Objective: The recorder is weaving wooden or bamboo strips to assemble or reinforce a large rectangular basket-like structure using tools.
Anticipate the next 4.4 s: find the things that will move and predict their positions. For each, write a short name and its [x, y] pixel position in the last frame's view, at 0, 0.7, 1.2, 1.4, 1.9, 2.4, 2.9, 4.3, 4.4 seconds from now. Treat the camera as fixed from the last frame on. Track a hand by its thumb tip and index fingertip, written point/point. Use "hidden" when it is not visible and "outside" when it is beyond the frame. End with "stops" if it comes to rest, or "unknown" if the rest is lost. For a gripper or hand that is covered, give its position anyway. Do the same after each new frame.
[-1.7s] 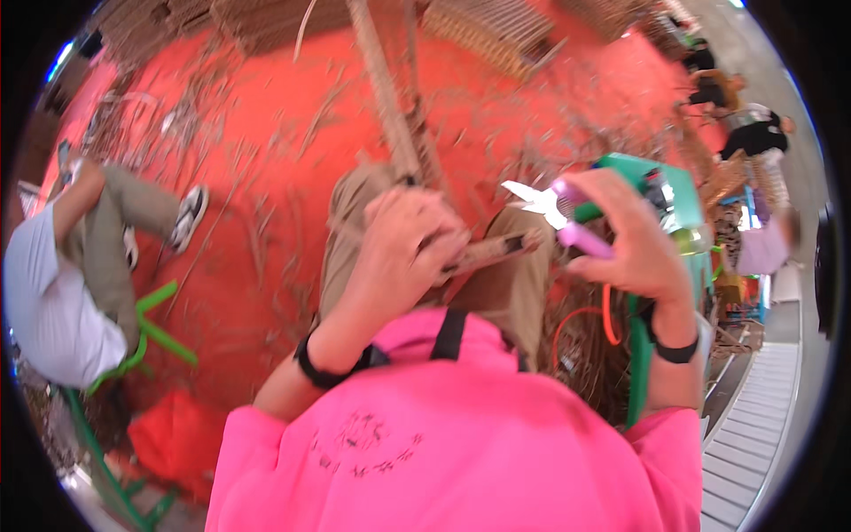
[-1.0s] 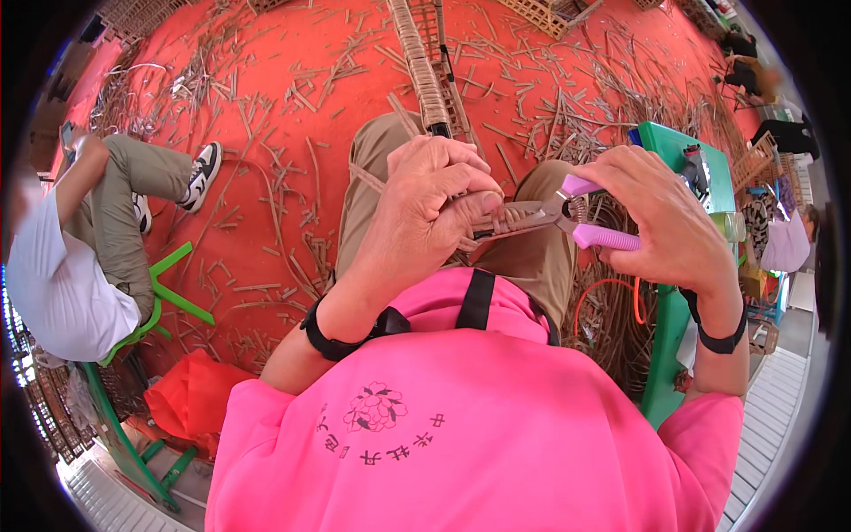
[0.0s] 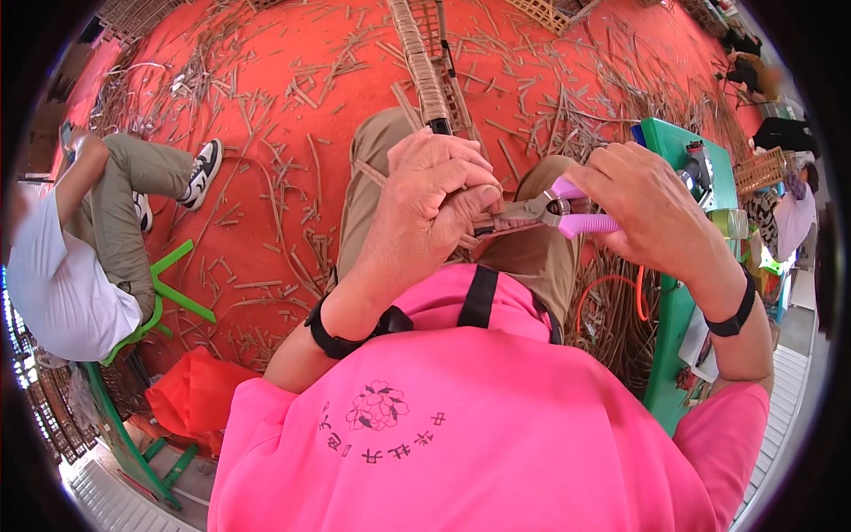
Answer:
pink-handled pliers: [555, 209] [675, 204] [695, 272] [689, 272] [687, 260] [694, 273] stops
woven wicker frame panel: [433, 93] [487, 87] [474, 124] [457, 115] [465, 29] [523, 18] [505, 9] [469, 33] [468, 34]
brown weaving strip: [375, 173] [408, 204] [413, 110] [405, 89] [401, 62] [394, 38] [386, 10] [466, 111] [480, 124]
left hand: [494, 197]/[485, 194] [433, 143]/[414, 132] [444, 221]/[415, 212] [438, 275]/[429, 267] [502, 267]/[499, 259] [522, 226]/[528, 212] [498, 162]/[515, 129] [566, 308]/[513, 220] [524, 256]/[492, 211]
right hand: [599, 224]/[581, 186] [645, 216]/[687, 187] [684, 268]/[703, 279] [677, 270]/[688, 276] [677, 262]/[694, 263] [683, 237]/[682, 230] [463, 216]/[467, 193] [502, 239]/[500, 220] [507, 245]/[506, 224]

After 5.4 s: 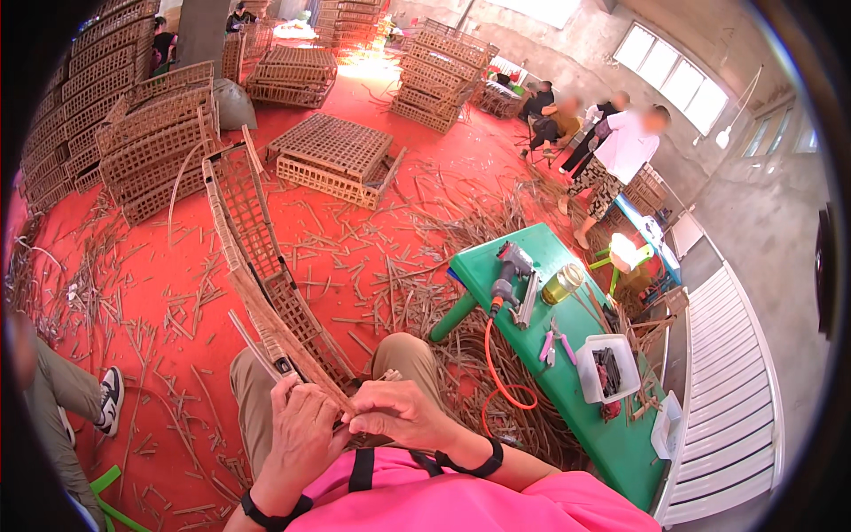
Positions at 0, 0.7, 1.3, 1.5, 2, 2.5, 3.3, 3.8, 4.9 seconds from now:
woven wicker frame panel: [269, 286] [268, 288] [268, 288] [269, 286] [265, 336] [265, 338] [263, 334] [268, 334] [285, 334]
brown weaving strip: [306, 366] [282, 361] [278, 364] [272, 367] [371, 381] [375, 345] [302, 345] [305, 347] [349, 402]
left hand: [349, 425]/[339, 410] [347, 422]/[340, 405] [348, 422]/[345, 410] [346, 422]/[341, 409] [356, 415]/[337, 395] [364, 420]/[331, 393] [367, 420]/[334, 398] [374, 419]/[340, 403] [358, 415]/[349, 393]
right hand: [354, 426]/[351, 415] [353, 429]/[349, 419] [350, 432]/[345, 420] [351, 432]/[348, 423] [364, 402]/[359, 397] [346, 415]/[345, 407] [296, 352]/[301, 345] [293, 340]/[300, 334] [362, 316]/[358, 311]

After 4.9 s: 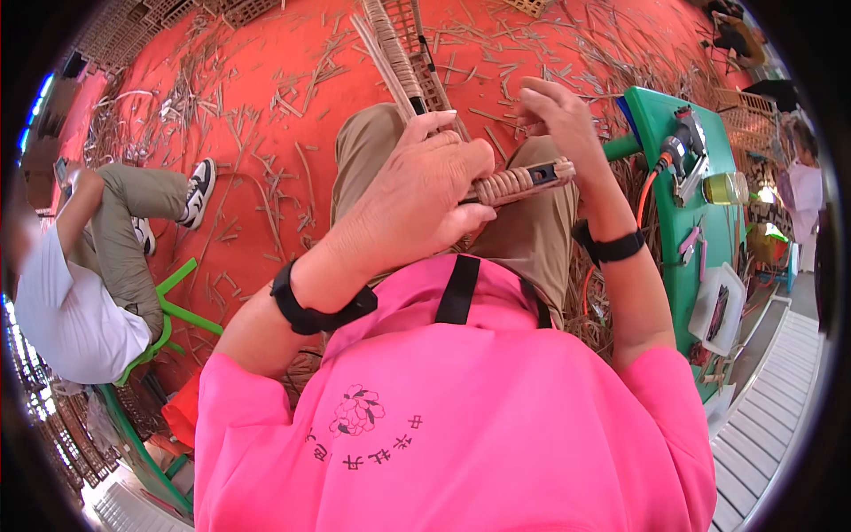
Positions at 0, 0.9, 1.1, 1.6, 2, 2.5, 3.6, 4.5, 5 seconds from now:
woven wicker frame panel: [412, 80] [413, 74] [402, 75] stops
brown weaving strip: [479, 190] [505, 193] [506, 196] [501, 206] [501, 201] [489, 202] [477, 252] [559, 243] [570, 231]
left hand: [484, 213]/[484, 177] [505, 195]/[510, 155] [504, 195]/[513, 155] [506, 203]/[514, 163] [503, 202]/[512, 167] [506, 196]/[505, 180] [508, 186]/[516, 170] [510, 189]/[514, 171] [480, 208]/[477, 171]
right hand: [521, 94]/[514, 91] [497, 219]/[498, 195] [500, 213]/[502, 191] [501, 220]/[502, 193] [496, 225]/[498, 201] [481, 215]/[487, 207] [513, 271]/[495, 243] [520, 266]/[511, 259] [530, 259]/[511, 253]

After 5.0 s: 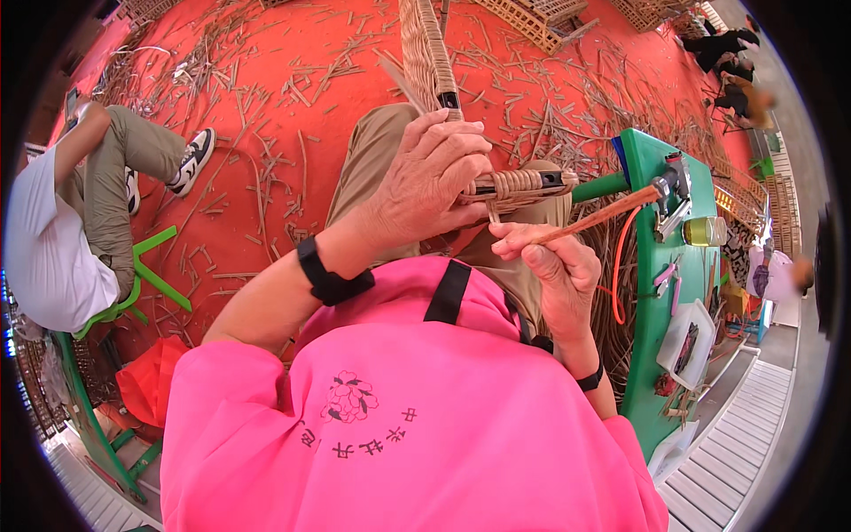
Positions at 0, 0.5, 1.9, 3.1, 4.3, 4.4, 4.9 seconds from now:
brown weaving strip: [565, 229] [559, 252] [481, 215] [469, 223] [550, 178] [589, 172] [506, 117]
left hand: [481, 205]/[487, 168] [493, 199]/[489, 173] [460, 200]/[487, 175] [460, 199]/[487, 175] [463, 199]/[491, 179] [464, 198]/[491, 176] [479, 206]/[494, 159]
right hand: [527, 249]/[509, 244] [553, 260]/[533, 254] [488, 225]/[471, 219] [480, 220]/[467, 216] [608, 161]/[610, 160] [711, 142]/[705, 136] [506, 43]/[509, 44]

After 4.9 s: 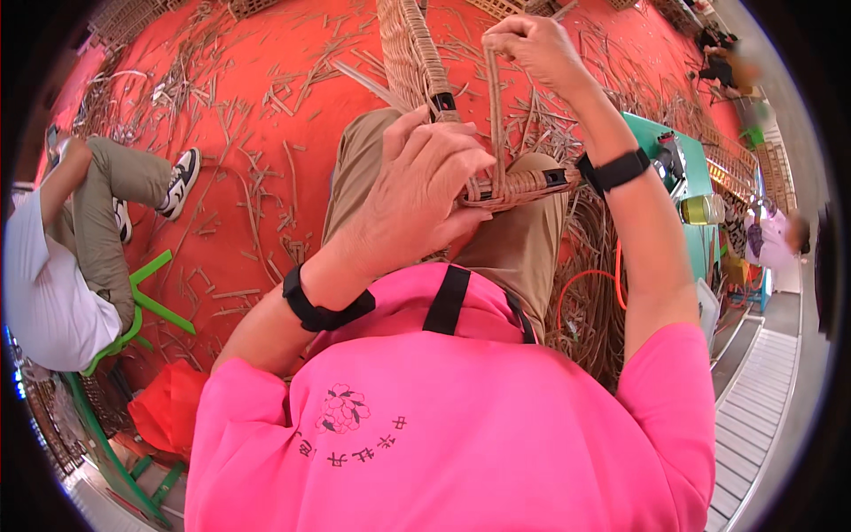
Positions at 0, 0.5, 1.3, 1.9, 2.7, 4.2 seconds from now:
woven wicker frame panel: [415, 73] [432, 57] [454, 78] [436, 52] [425, 65] [415, 72]
brown weaving strip: [496, 113] [458, 129] [456, 193] [471, 193] [485, 218] [480, 211]
left hand: [477, 212]/[490, 165] [465, 212]/[490, 174] [458, 213]/[471, 176] [454, 201]/[469, 167] [458, 206]/[478, 171] [459, 211]/[477, 172]
right hand: [490, 37]/[492, 37] [435, 112]/[433, 115] [588, 135]/[573, 128] [452, 239]/[483, 192] [488, 237]/[496, 227] [487, 223]/[481, 215]

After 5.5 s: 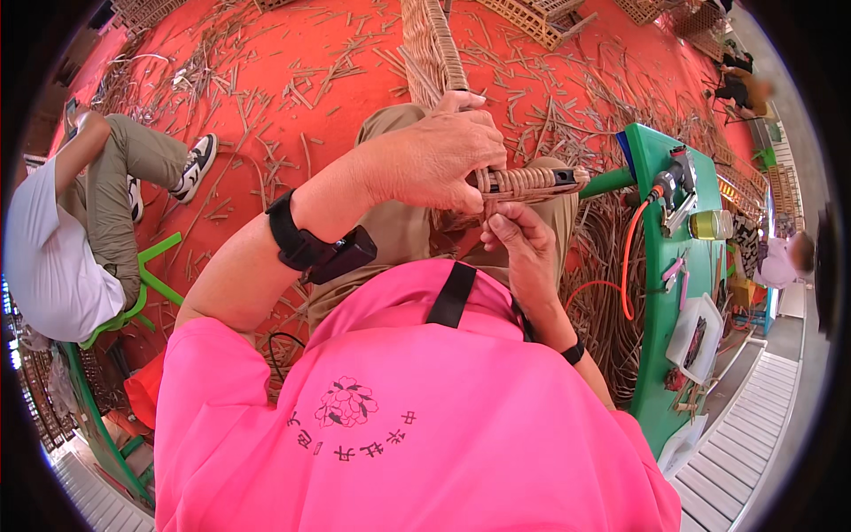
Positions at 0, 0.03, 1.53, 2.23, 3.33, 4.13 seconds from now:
woven wicker frame panel: [435, 69] [435, 69] [436, 68] [440, 66] [447, 56] [443, 61]
brown weaving strip: [491, 206] [491, 206] [487, 206] [486, 204] [481, 199] [501, 129]
right hand: [496, 218]/[492, 210] [496, 218]/[492, 210] [490, 218]/[491, 205] [493, 215]/[488, 204] [489, 207]/[504, 194] [501, 70]/[503, 66]

